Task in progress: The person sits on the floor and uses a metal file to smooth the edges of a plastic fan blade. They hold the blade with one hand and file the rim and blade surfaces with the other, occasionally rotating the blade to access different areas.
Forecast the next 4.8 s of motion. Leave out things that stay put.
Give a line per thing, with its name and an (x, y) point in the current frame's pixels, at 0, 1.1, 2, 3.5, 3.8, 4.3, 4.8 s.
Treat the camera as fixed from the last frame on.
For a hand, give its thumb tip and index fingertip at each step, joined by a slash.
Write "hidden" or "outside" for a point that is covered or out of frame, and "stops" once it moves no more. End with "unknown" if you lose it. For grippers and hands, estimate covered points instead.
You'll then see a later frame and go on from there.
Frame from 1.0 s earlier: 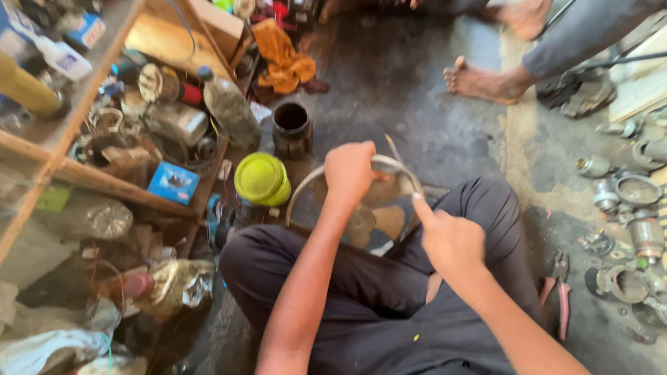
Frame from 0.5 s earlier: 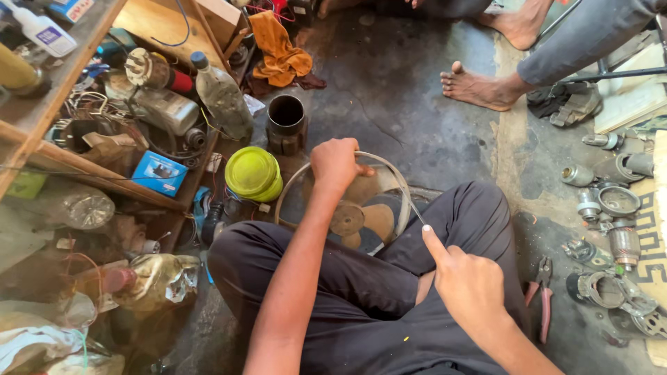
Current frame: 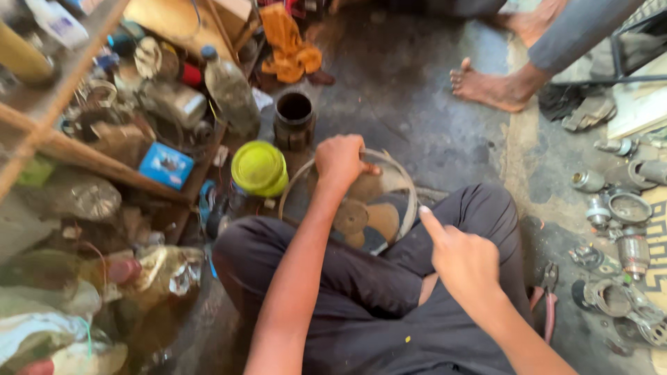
thin metal file: (404, 182) (388, 160) (421, 206) (424, 211) (424, 214) (397, 165) (416, 192)
right hand: (443, 241)/(425, 214) (415, 204)/(402, 179) (451, 253)/(436, 228) (452, 256)/(441, 233) (454, 262)/(442, 236) (422, 211)/(411, 190) (446, 240)/(433, 216)

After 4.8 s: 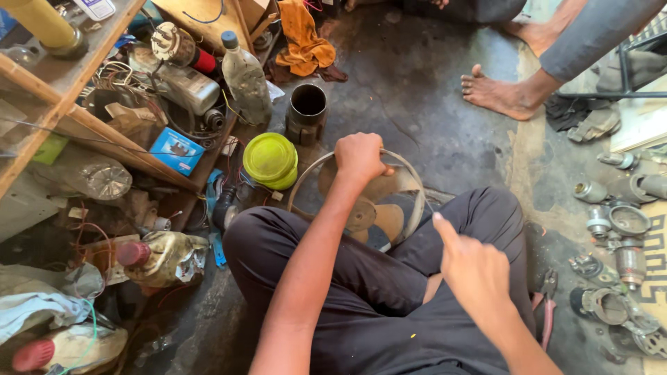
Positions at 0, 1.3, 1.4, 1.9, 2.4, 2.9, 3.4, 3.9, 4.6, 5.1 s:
thin metal file: (423, 194) (418, 198) (411, 175) (420, 196) (424, 204) (419, 216) (405, 182) (407, 170) (415, 159) (417, 168)
left hand: (390, 171)/(377, 153) (389, 181)/(377, 162) (391, 184)/(378, 165) (392, 185)/(381, 164) (394, 182)/(381, 163) (381, 179)/(365, 159) (382, 183)/(368, 162) (390, 187)/(379, 164) (399, 176)/(386, 162) (394, 177)/(381, 158)
right hand: (450, 242)/(438, 219) (442, 262)/(432, 232) (432, 235)/(422, 206) (433, 279)/(430, 233) (450, 273)/(438, 237) (430, 276)/(426, 234) (432, 242)/(420, 212) (430, 225)/(418, 196) (438, 215)/(434, 190) (441, 219)/(435, 200)

